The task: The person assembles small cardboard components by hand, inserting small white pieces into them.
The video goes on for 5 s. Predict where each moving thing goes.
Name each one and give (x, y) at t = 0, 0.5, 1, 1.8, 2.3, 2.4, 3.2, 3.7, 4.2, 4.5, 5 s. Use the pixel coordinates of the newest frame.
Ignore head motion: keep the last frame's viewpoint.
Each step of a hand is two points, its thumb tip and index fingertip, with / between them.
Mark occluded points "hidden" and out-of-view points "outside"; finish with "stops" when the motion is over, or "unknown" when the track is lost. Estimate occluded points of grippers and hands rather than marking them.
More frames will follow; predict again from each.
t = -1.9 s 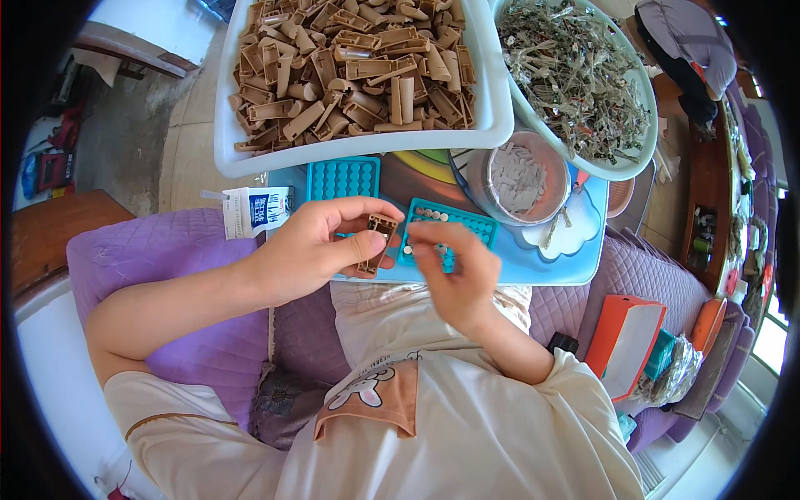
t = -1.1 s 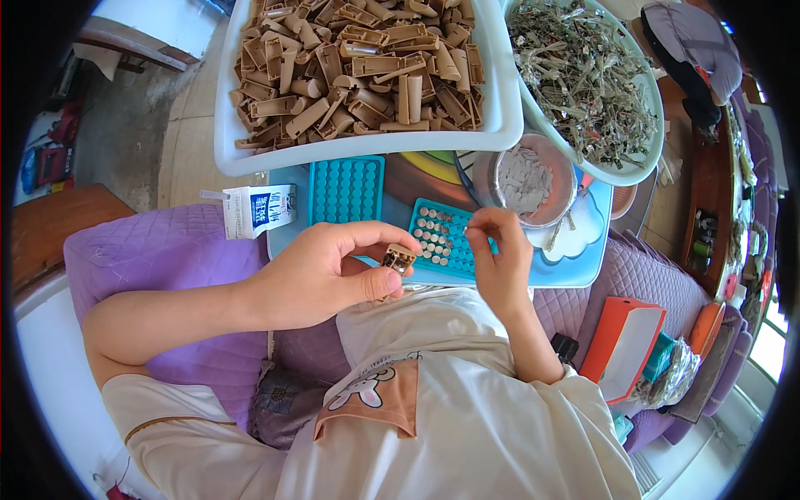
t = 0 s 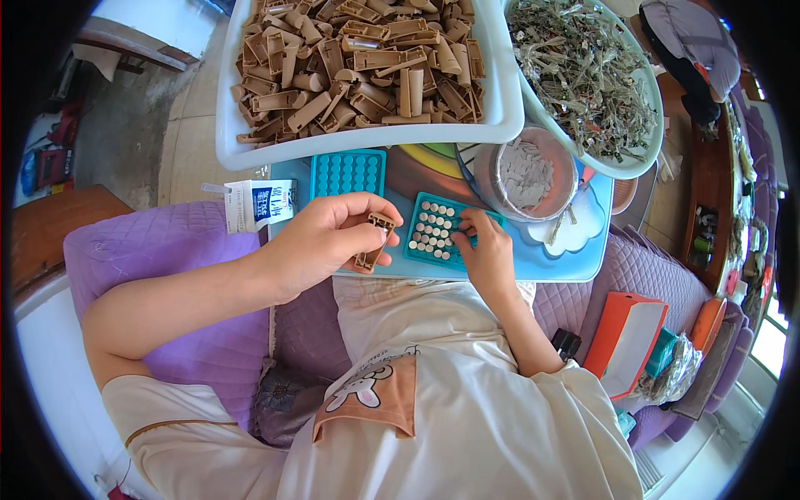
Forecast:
brown half-shell casing with light insert: (374, 241) (392, 261) (391, 258) (392, 251) (376, 221) (380, 221) (373, 172) (374, 163) (380, 189) (378, 189) (387, 185)
brown half-shell cover: hidden hidden hidden hidden hidden hidden (484, 100) (418, 171) (409, 187) (399, 191) (392, 199)
silver button battery: (455, 234) (424, 247) (407, 248) (391, 226) (380, 211) (382, 208) (374, 163) (380, 161) hidden hidden hidden
left hand: (385, 236)/(398, 229) (405, 261)/(415, 243) (402, 261)/(412, 241) (401, 249)/(419, 233) (375, 199)/(401, 186) (369, 196)/(400, 182) (362, 152)/(384, 133) (377, 174)/(382, 130) (384, 219)/(393, 156) (384, 221)/(391, 161) (407, 234)/(407, 157)
right hand: (457, 238)/(465, 217) (437, 245)/(449, 229) (411, 251)/(423, 248) (413, 199)/(405, 143) (403, 59)/(400, 50) (409, 52)/(406, 44) (478, 112)/(463, 89) (415, 200)/(415, 161) (394, 214)/(410, 170) (383, 221)/(398, 178) (365, 207)/(388, 185)

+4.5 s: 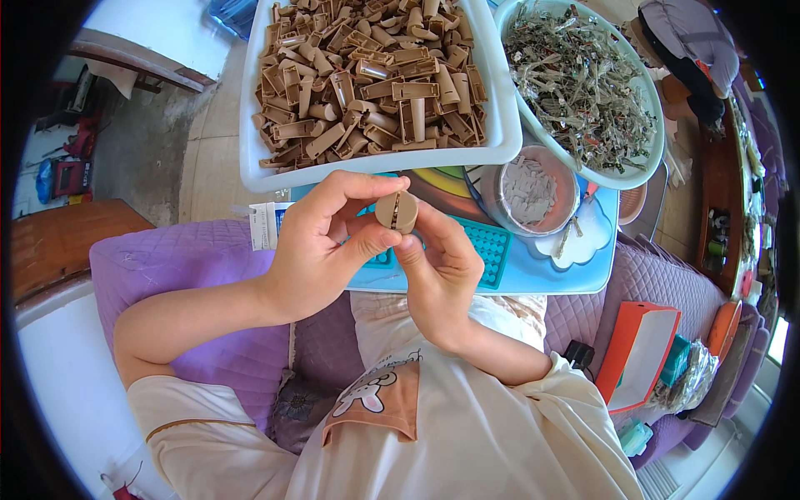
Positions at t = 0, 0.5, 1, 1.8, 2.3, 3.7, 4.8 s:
brown half-shell casing with light insert: (388, 211) (397, 207) (405, 203) (407, 228) (389, 207) (395, 225) (388, 227)
brown half-shell cover: (406, 212) (401, 220) (402, 213) (414, 229) (391, 207) (397, 226) (389, 228)
left hand: (393, 239)/(397, 187) (414, 250)/(412, 182) (430, 236)/(420, 198) (406, 207)/(430, 208) (383, 182)/(405, 193) (384, 194)/(411, 206) (375, 196)/(401, 215)
right hand: (393, 239)/(407, 201) (378, 227)/(398, 206) (360, 234)/(362, 228) (405, 249)/(405, 272) (529, 192)/(526, 180) (414, 198)/(415, 202) (402, 202)/(399, 205)

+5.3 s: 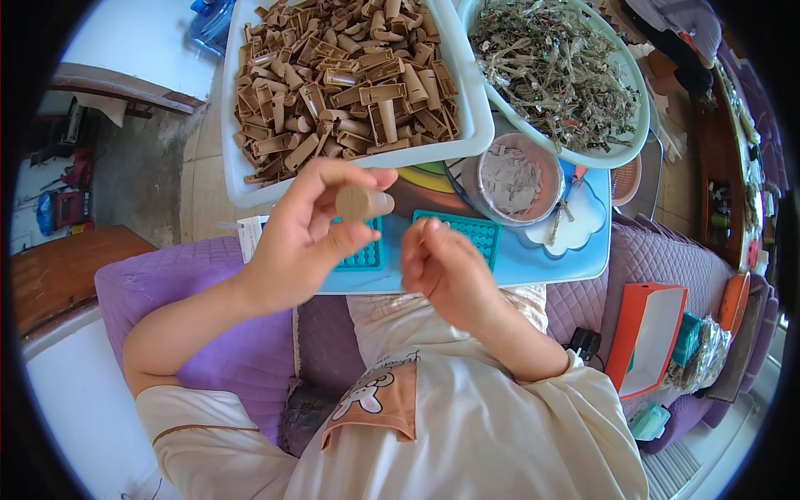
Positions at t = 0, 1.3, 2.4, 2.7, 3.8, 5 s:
brown half-shell casing with light insert: (361, 203) (393, 283) hidden hidden hidden hidden
brown half-shell cover: (364, 204) (396, 282) hidden hidden hidden hidden
left hand: (360, 211)/(372, 182) (418, 323)/(329, 300) (354, 290)/(354, 289) (343, 285)/(345, 281) (350, 202)/(372, 215) (350, 288)/(364, 275)
right hand: (434, 217)/(408, 247) (429, 256)/(370, 255) (683, 122)/(683, 115) (410, 49)/(412, 41) (435, 206)/(433, 178) unknown

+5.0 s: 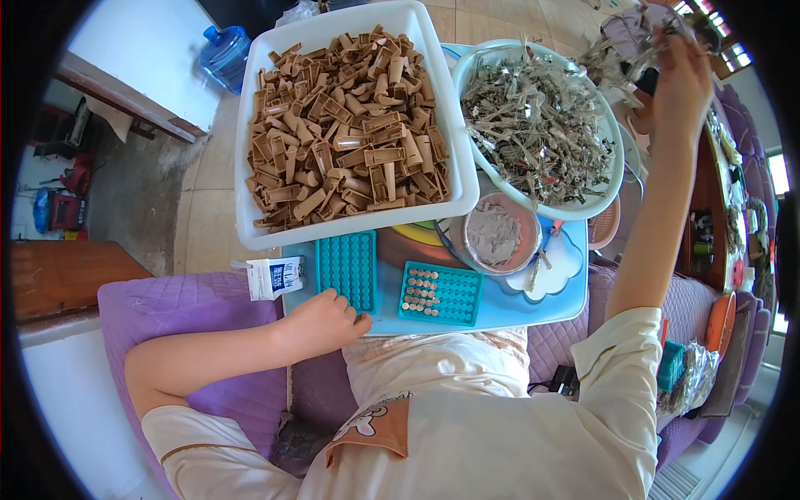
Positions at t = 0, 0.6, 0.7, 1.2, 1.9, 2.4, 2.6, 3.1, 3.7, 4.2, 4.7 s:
brown half-shell casing: hidden hidden hidden hidden (366, 280) (368, 277) (365, 282) (364, 286) (365, 271) (363, 271) (357, 261)
LED wire bundle with metal contacts: hidden hidden hidden (585, 145) (430, 282) (404, 285) (379, 289) (372, 293) (368, 273) (363, 271) (359, 263)
left hand: (345, 330)/(357, 318) (339, 327)/(351, 316) (340, 325)/(353, 314) (375, 335)/(389, 319) (370, 289)/(378, 247) (369, 292)/(374, 250) (372, 306)/(373, 262) (370, 312)/(372, 268) (360, 278)/(377, 245) (362, 265)/(375, 244) (355, 260)/(359, 234)
right hand: (672, 38)/(673, 32) (620, 53)/(616, 50) (651, 40)/(646, 34) (594, 148)/(575, 131) (407, 314)/(421, 267) (404, 291)/(414, 278) (393, 295)/(406, 288) (376, 309)/(387, 304) (371, 301)/(375, 286) (371, 299)/(383, 284) (375, 290)/(390, 279)

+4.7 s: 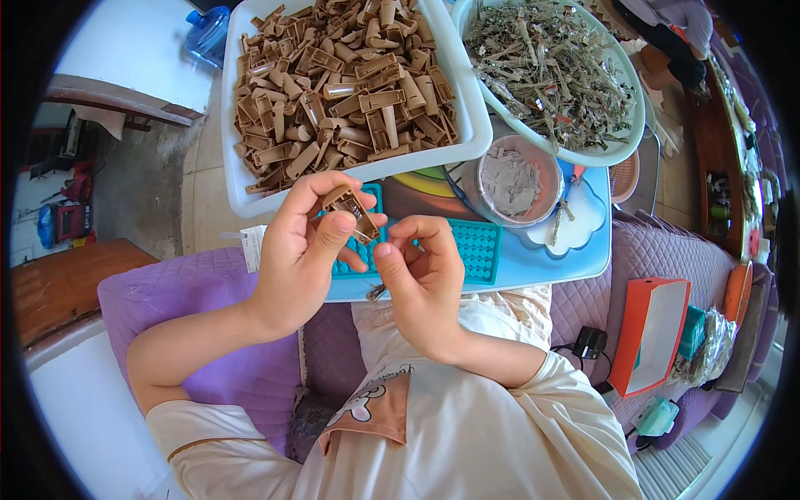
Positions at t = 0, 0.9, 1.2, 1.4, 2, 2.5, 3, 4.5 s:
brown half-shell casing: (351, 214) (359, 221) (371, 224) (381, 251) (382, 276) (383, 289) (390, 281) (408, 304)
LED wire bundle with metal contacts: (354, 215) (360, 220) (371, 224) (381, 248) (383, 274) (383, 285) (390, 280) (409, 302)
left hand: (348, 211)/(353, 183) (356, 214)/(367, 192) (376, 237)/(384, 209) (383, 244)/(395, 223) (387, 271)/(401, 250) (390, 287)/(402, 272) (388, 288)/(403, 277) (407, 314)/(419, 294)
right hand: (378, 247)/(394, 233) (371, 247)/(380, 208) (368, 238)/(379, 206) (416, 257)/(425, 230) (463, 254)/(466, 245) (401, 296)/(404, 283) (459, 269)/(468, 253) (428, 311)/(443, 310)

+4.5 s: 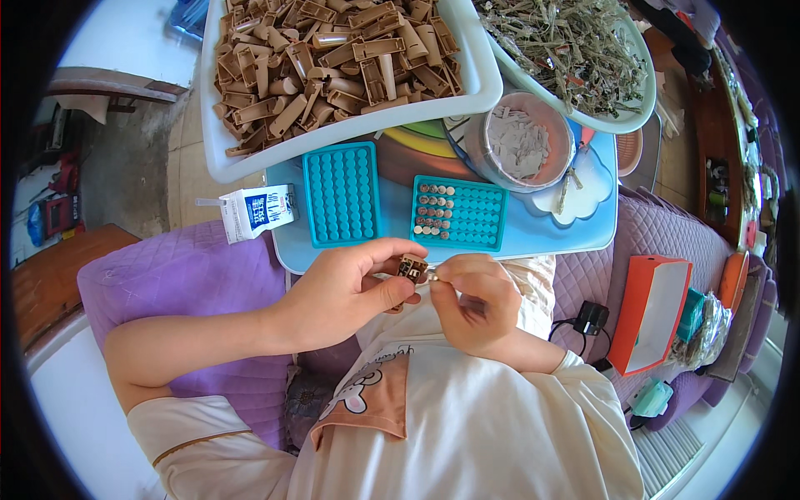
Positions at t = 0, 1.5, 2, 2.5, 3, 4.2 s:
brown half-shell casing: (410, 274) (399, 268) (403, 269) (402, 271) (403, 267) (368, 223)
LED wire bundle with metal contacts: (411, 271) (399, 267) (403, 268) (402, 270) (403, 266) (369, 220)
silver button battery: hidden hidden (432, 264) (413, 273) (412, 270) hidden
left hand: (410, 285)/(422, 262) (396, 278)/(413, 269) (405, 283)/(417, 269) (404, 285)/(416, 267) (402, 283)/(411, 260) (374, 205)/(391, 200)
right hand: (433, 281)/(452, 280) (453, 236)/(466, 213) (440, 266)/(451, 257) (418, 277)/(432, 274) (419, 274)/(427, 270) (408, 52)/(395, 41)

